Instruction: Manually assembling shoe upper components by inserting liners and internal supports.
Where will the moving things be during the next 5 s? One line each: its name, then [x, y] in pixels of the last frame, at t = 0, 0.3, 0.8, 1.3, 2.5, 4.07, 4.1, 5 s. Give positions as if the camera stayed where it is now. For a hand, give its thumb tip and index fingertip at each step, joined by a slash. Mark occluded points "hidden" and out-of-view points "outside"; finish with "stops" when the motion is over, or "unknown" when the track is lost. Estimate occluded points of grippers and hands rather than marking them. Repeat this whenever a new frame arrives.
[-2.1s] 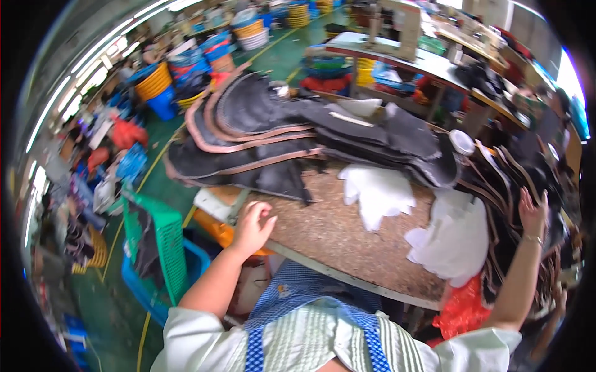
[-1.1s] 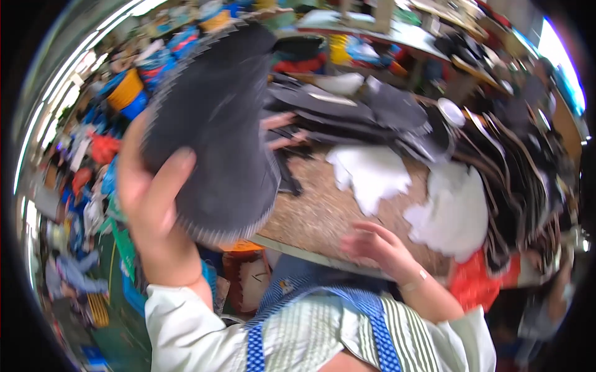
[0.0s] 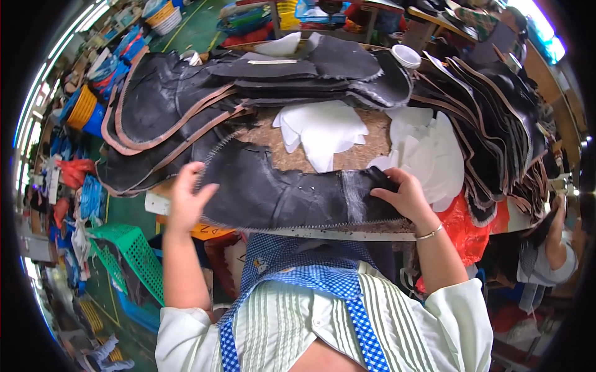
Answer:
black leather shoe upper with tan edge: [289, 193] [264, 190] stops
white toe support piece: hidden hidden [326, 121] [249, 223] [220, 210] stops
white notched heel support piece: hidden hidden hidden hidden hidden [415, 176] [411, 178] [339, 243]
left hand: [209, 186]/[195, 160] [291, 214]/[287, 190] [322, 232]/[321, 197] [278, 199]/[277, 183] [235, 206]/[220, 198] [319, 246]/[326, 213] [318, 246]/[326, 214] [326, 242]/[326, 222]
right hand: [373, 191]/[381, 174] [340, 137]/[345, 116] [345, 117]/[351, 115] [306, 242]/[301, 233] [257, 209]/[264, 198] [427, 192]/[415, 174] [425, 192]/[413, 174] [360, 224]/[350, 213]

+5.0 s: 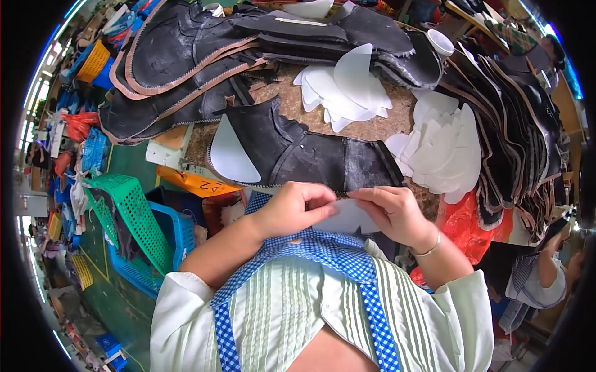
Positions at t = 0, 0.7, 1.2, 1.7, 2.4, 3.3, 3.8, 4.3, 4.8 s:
black leather shoe upper with tan edge: [307, 156] [307, 156] [307, 156] [288, 160] [294, 161] [292, 113] [322, 164] [322, 184] [323, 201]
white toe support piece: [231, 153] [231, 153] [231, 153] [226, 167] [232, 159] hidden hidden hidden hidden
white notched heel support piece: [346, 217] [345, 175] [357, 173] [350, 171] [353, 184] hidden hidden hidden hidden
left hand: [333, 213]/[336, 192] [326, 174]/[319, 160] [337, 177]/[346, 158] [340, 184]/[343, 177] [337, 200]/[335, 197] [213, 110]/[232, 78] [290, 129]/[260, 99] [347, 162]/[344, 153] [355, 170]/[342, 165]
right hand: [372, 200]/[364, 186] [367, 173]/[370, 169] [363, 172]/[367, 172] [361, 189]/[360, 178] [356, 209]/[352, 200] [425, 169]/[379, 135] [361, 149]/[361, 140] [365, 163]/[364, 133] [370, 163]/[364, 151]

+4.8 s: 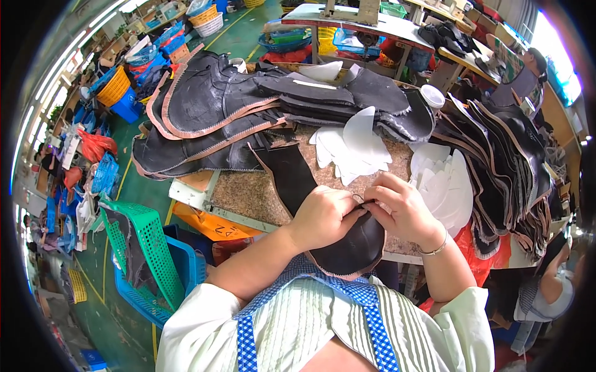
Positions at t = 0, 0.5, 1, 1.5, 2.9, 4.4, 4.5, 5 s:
black leather shoe upper with tan edge: [335, 240] [352, 214] [348, 217] [336, 219] [317, 247] [322, 230] [325, 231] [350, 238]
gray and black furry liner: [346, 91] [346, 91] [360, 89] [362, 124] [396, 174] [360, 166] [360, 167] [390, 154]
left hand: [361, 214]/[351, 211] [365, 167]/[361, 164] [330, 88]/[332, 86] [350, 154]/[347, 143] [323, 216]/[316, 192] [306, 192]/[297, 175] [304, 185]/[295, 177] [309, 197]/[337, 164]
right hand: [373, 208]/[368, 198] [381, 186]/[385, 186] [392, 151]/[403, 133] [329, 204]/[344, 180] [343, 220]/[360, 211] [350, 208]/[366, 203] [349, 209]/[364, 201] [342, 209]/[348, 193]

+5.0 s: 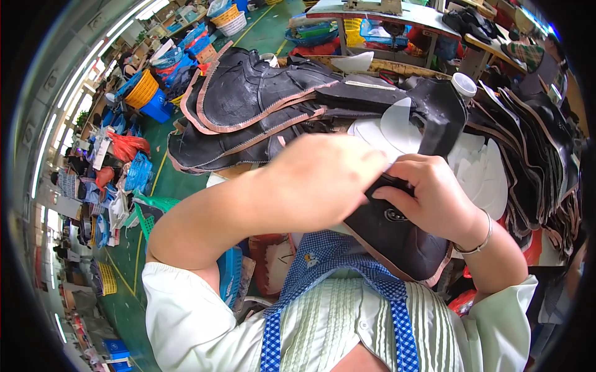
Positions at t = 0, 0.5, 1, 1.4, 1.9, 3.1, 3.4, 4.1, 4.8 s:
black leather shoe upper with tan edge: [391, 228] [360, 243] [377, 234] [361, 240] [372, 241] [384, 254] [383, 242] [374, 255] [372, 252]
gray and black furry liner: [433, 139] [394, 182] [393, 182] [383, 169] [385, 167] [393, 175] [393, 170] [379, 167] [367, 188]
left hand: [352, 186]/[378, 153] [346, 224]/[359, 194] [353, 199]/[374, 162] [357, 211]/[368, 185] [362, 215]/[368, 192] [370, 213]/[365, 193] [355, 201]/[347, 184] [381, 194]/[364, 177] [395, 161]/[380, 175]
right hand: [384, 198]/[389, 182] [400, 236]/[394, 204] [394, 206]/[401, 189] [408, 204]/[414, 169] [410, 158]/[413, 153] [411, 183]/[436, 171] [400, 182]/[430, 174] [385, 212]/[402, 181] [394, 194]/[398, 178]

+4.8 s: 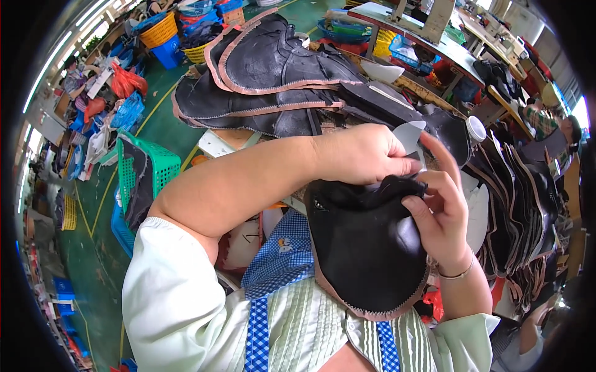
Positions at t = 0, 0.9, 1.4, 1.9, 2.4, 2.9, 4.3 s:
black leather shoe upper with tan edge: [365, 251] [368, 257] [368, 259] [373, 260] [380, 259] [381, 257] [376, 229]
gray and black furry liner: [382, 189] [397, 192] [398, 190] [401, 195] [404, 194] [407, 195] [405, 183]
left hand: [415, 172]/[394, 181] [371, 213]/[354, 194] [378, 207]/[363, 190] [372, 213]/[360, 199] [368, 218]/[366, 208] [363, 215]/[382, 201] [344, 174]/[358, 167]
right hand: [405, 201]/[415, 188] [411, 216]/[428, 208] [407, 215]/[425, 211] [403, 219]/[423, 213] [405, 212]/[410, 200] [409, 221]/[414, 207] [416, 220]/[430, 213]

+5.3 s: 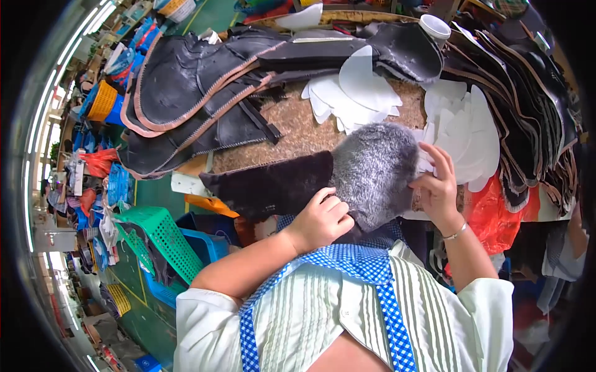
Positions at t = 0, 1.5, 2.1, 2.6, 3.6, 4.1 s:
black leather shoe upper with tan edge: [321, 209] [323, 220] [316, 219] [313, 222] [321, 239] [373, 268]
gray and black furry liner: [340, 177] [343, 189] [344, 189] [338, 190] [331, 202] [358, 230]
left hand: [344, 225]/[341, 222] [321, 189]/[319, 180] [322, 184]/[315, 175] [320, 182]/[312, 170] [313, 225]/[328, 216] [311, 261]/[305, 256]
right hand: [419, 182]/[414, 174] [394, 174]/[405, 155] [397, 167]/[404, 159] [370, 193]/[354, 174] [402, 226]/[382, 202] [409, 241]/[410, 233]

